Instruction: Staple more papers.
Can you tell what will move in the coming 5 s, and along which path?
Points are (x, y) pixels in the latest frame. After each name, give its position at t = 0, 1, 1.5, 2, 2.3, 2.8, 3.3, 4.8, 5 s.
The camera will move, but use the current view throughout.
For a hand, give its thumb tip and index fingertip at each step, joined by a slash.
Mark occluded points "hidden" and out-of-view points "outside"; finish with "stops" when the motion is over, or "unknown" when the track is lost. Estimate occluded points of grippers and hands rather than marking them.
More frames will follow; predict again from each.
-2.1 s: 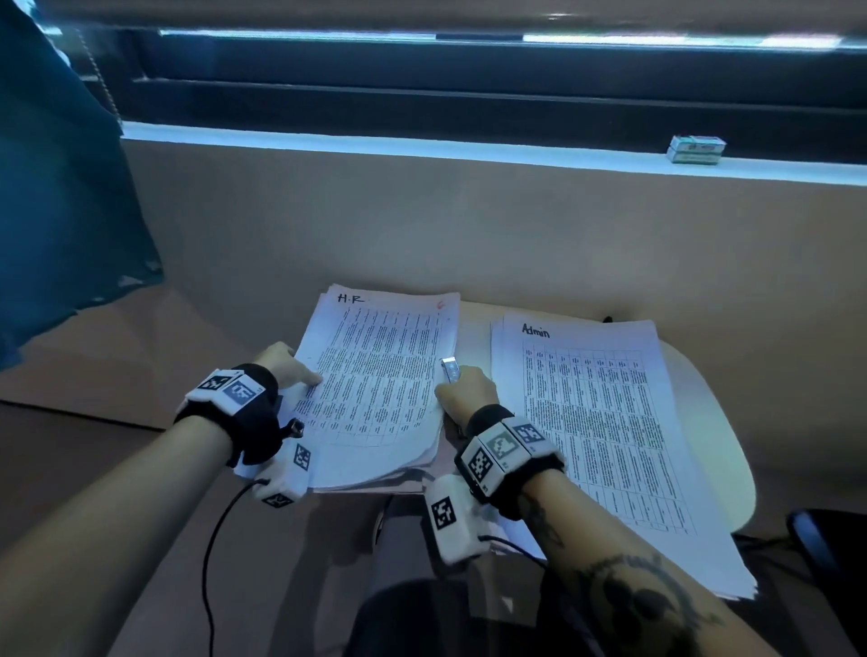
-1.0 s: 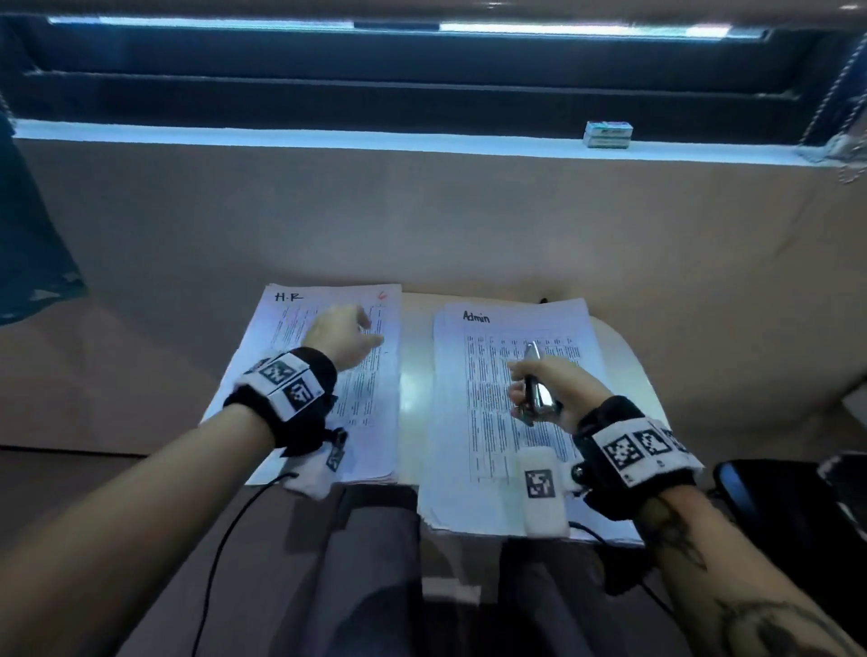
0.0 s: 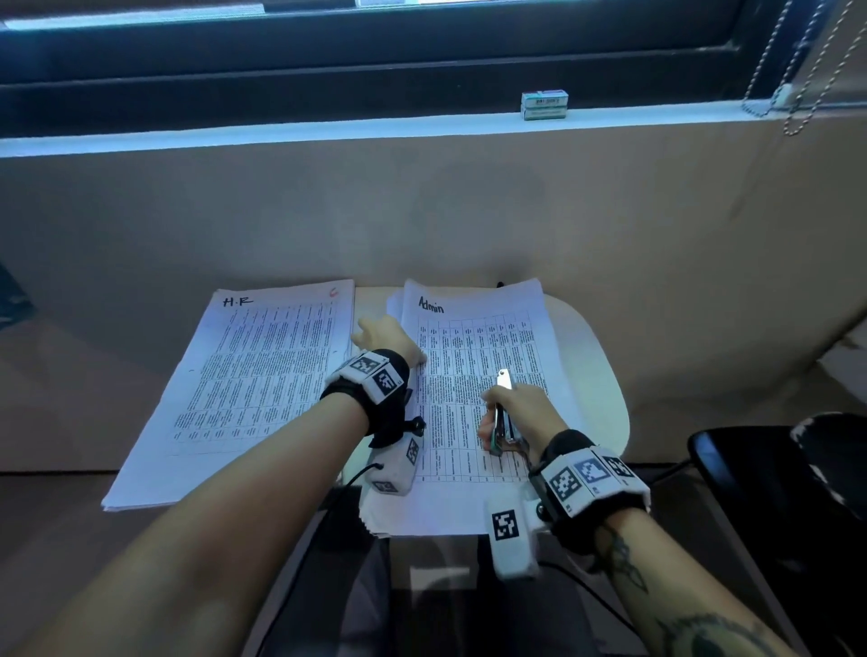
small metal stapler: (503, 413) (510, 410) (607, 284) (634, 333) (663, 328) (673, 317) (676, 319) outside outside
paper set marked "Admin": (471, 396) (480, 377) (487, 292) (516, 265) (552, 255) (554, 261) (556, 272) (493, 275) (485, 277)
left hand: (425, 355)/(392, 339) (451, 327)/(435, 321) (447, 250)/(437, 239) (447, 194)/(402, 173) (507, 86)/outside (498, 71)/(462, 46) (489, 93)/(447, 108) (517, 64)/(508, 76) (513, 53)/(510, 61)
right hand: (486, 397)/(488, 402) (486, 392)/(495, 396) (584, 256)/(592, 266) (615, 300)/(646, 327) (631, 300)/(670, 313) (644, 292)/(671, 294) (648, 297)/(673, 298) outside outside

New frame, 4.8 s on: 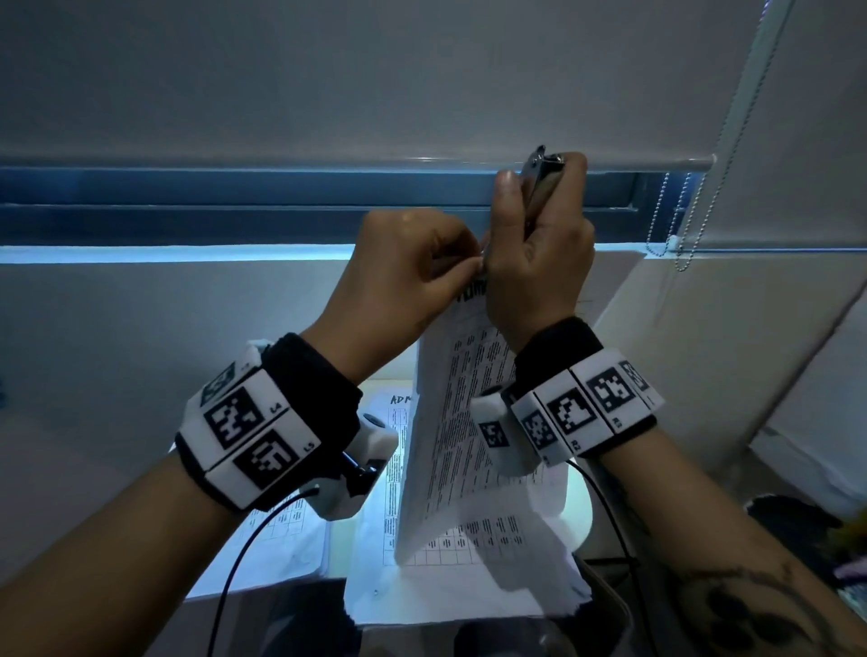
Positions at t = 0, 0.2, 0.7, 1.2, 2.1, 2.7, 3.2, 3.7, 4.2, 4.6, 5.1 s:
small metal stapler: (535, 190) (532, 194) (533, 193) (757, 328) (546, 415) (326, 447) (327, 451) (492, 476) stops
paper set marked "Admin": (481, 393) (476, 394) (481, 404) (496, 402) (411, 383) (215, 484) (227, 482) (235, 478) stops
paper set marked "ADMIN" in capitals: (461, 562) (461, 562) (461, 562) (461, 562) (461, 562) (461, 562) (461, 562) (461, 562) (435, 481) (437, 477) (446, 474)
left hand: (486, 253)/(480, 255) (483, 249)/(481, 249) (484, 244)/(483, 248) (478, 232)/(467, 245) (364, 359)/(360, 388) (170, 503)/(146, 504) (176, 503)/(147, 492) (385, 457)/(362, 462) (403, 463)/(372, 449) (420, 458)/(389, 452) (421, 445)/(408, 448)
right hand: (511, 171)/(520, 179) (507, 176)/(517, 188) (498, 167)/(512, 198) (713, 273)/(748, 306) (511, 383)/(520, 398) (321, 465)/(316, 465) (325, 469)/(321, 463) (463, 479)/(490, 460) (462, 486)/(483, 477) (462, 485)/(485, 484) (462, 484)/(484, 474)

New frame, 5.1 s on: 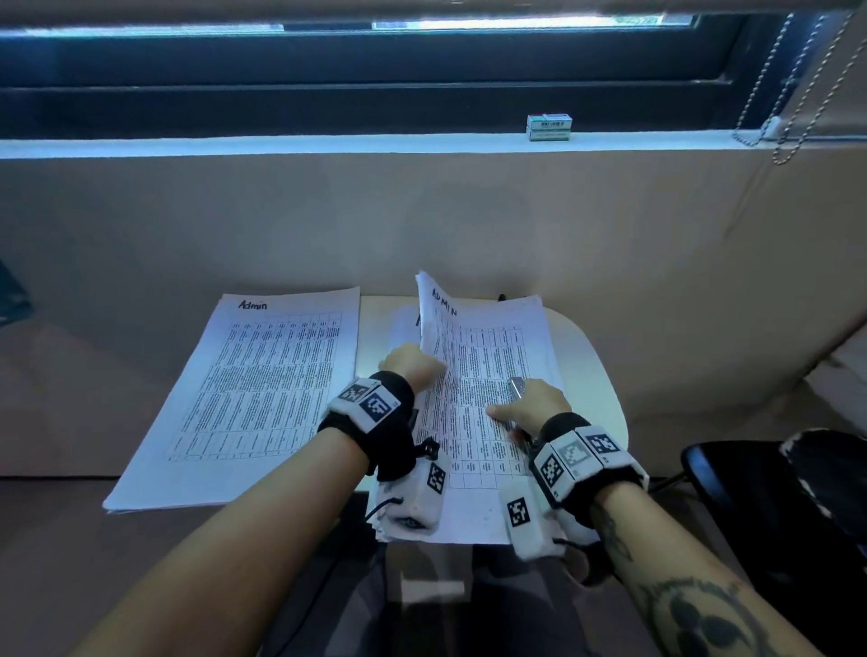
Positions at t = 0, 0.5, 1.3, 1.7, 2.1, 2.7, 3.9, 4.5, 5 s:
small metal stapler: (516, 404) (516, 403) (618, 317) (676, 278) (654, 310) (638, 323) (649, 316) (774, 215) (596, 1)
paper set marked "ADMIN" in capitals: (477, 400) (486, 399) (496, 342) (605, 185) (573, 266) (552, 268) (547, 283) (523, 284) (450, 301)
left hand: (444, 364)/(431, 366) (452, 361)/(437, 360) (454, 323)/(449, 307) (471, 199)/(471, 218) (521, 142)/(479, 78) (479, 129)/(460, 57) (433, 145)/(420, 150) (436, 96)/(435, 80) (444, 126)/(439, 129)
right hand: (487, 405)/(511, 396) (490, 407)/(515, 410) (578, 297)/(603, 305) (639, 237)/(675, 232) (627, 282)/(668, 294) (605, 293)/(652, 297) (616, 291)/(646, 307) (704, 189)/(813, 86) outside

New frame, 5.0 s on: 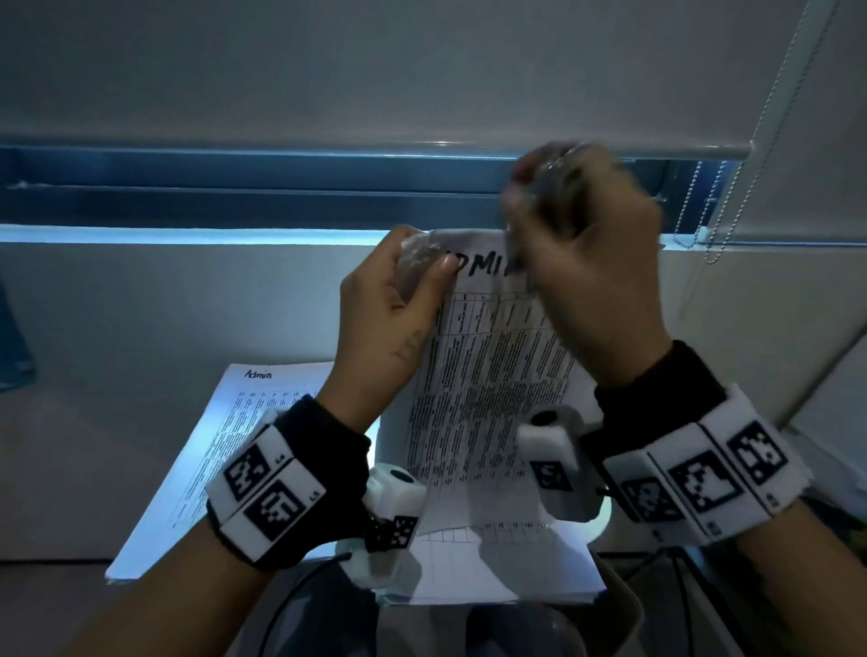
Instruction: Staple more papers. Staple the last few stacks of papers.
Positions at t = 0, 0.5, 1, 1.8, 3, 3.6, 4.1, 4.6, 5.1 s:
small metal stapler: (553, 196) (553, 163) (542, 179) (621, 404) (355, 445) (456, 419) (546, 453) (549, 455) (553, 456)
paper set marked "ADMIN" in capitals: (481, 386) (500, 372) (509, 378) (497, 380) (274, 460) (277, 455) (258, 454) stops
unlabelled set of printed sheets: (488, 562) (488, 562) (488, 562) (488, 562) (488, 562) (488, 562) (456, 467) (473, 471) (493, 475)
left hand: (453, 252)/(449, 253) (475, 249)/(468, 259) (478, 276)/(494, 267) (422, 229)/(426, 224) (191, 478)/(186, 471) (261, 409)/(234, 368) (417, 454)/(381, 449) (424, 452)/(399, 453) (436, 444)/(421, 445)
right hand: (505, 187)/(507, 188) (519, 125)/(525, 162) (501, 144)/(520, 206) (577, 381)/(595, 387) (347, 461)/(344, 455) (445, 433)/(448, 427) (515, 473)/(548, 445) (508, 475)/(546, 450) (516, 479)/(541, 466)

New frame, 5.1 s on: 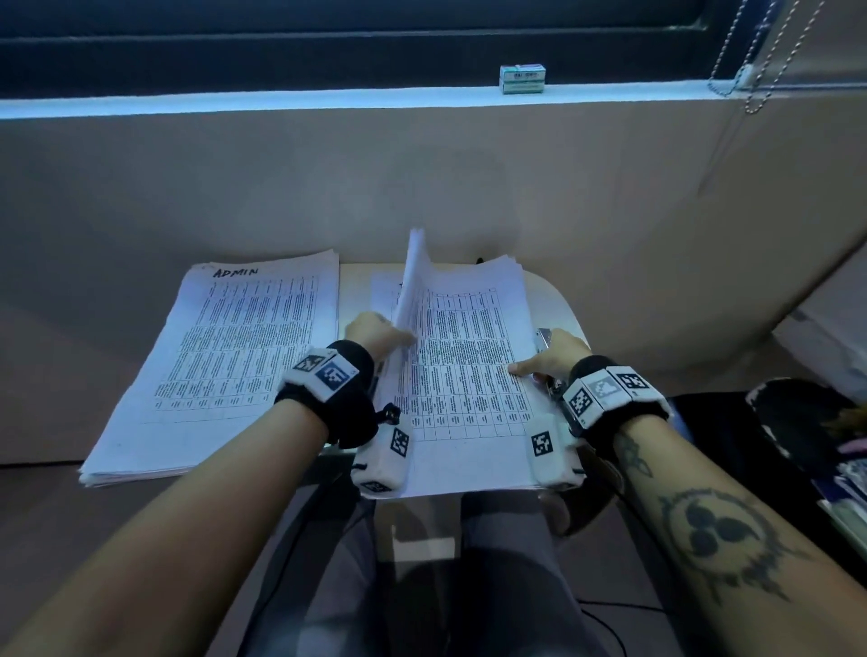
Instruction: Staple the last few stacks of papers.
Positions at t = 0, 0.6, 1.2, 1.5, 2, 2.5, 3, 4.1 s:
small metal stapler: (545, 348) (542, 348) (543, 349) (543, 349) (543, 348) (573, 318) (617, 301) (657, 277)
unlabelled set of printed sheets: (463, 366) (464, 360) (456, 365) (458, 363) (463, 358) (474, 292) (491, 165) (522, 58)
left hand: (418, 340)/(402, 343) (398, 313)/(392, 300) (399, 330)/(372, 332) (396, 332)/(378, 331) (417, 331)/(402, 335) (415, 272)/(422, 277) (439, 219)/(426, 219) (421, 10)/outside
right hand: (505, 372)/(532, 359) (507, 370)/(536, 352) (508, 370)/(539, 350) (505, 370)/(538, 355) (505, 370)/(537, 352) (536, 297)/(549, 300) (585, 272)/(611, 296) (622, 251)/(635, 274)

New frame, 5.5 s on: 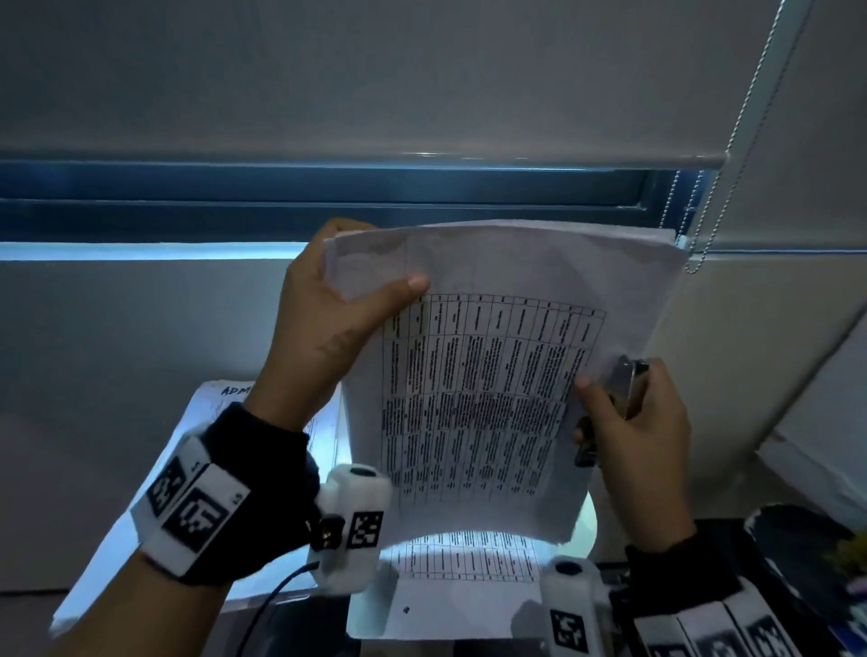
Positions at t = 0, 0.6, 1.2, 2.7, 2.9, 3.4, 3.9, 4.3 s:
small metal stapler: (614, 402) (658, 398) (514, 247) (547, 200) (561, 188) (627, 401) (556, 361) (387, 459)
unlabelled set of printed sheets: (485, 390) (492, 414) (474, 420) (481, 397) (480, 404) (488, 414) (426, 388) (270, 446)
left hand: (427, 281)/(386, 244) (446, 253)/(444, 228) (450, 257)/(450, 236) (483, 263)/(477, 272) (490, 252)/(486, 267) (409, 232)/(418, 248) (348, 357)/(356, 347) (205, 411)/(206, 427)
right hand: (581, 374)/(606, 395) (617, 362)/(656, 341) (473, 274)/(494, 234) (507, 166)/(528, 221) (514, 150)/(536, 210) (569, 371)/(606, 378) (515, 337)/(535, 359) (365, 465)/(370, 467)

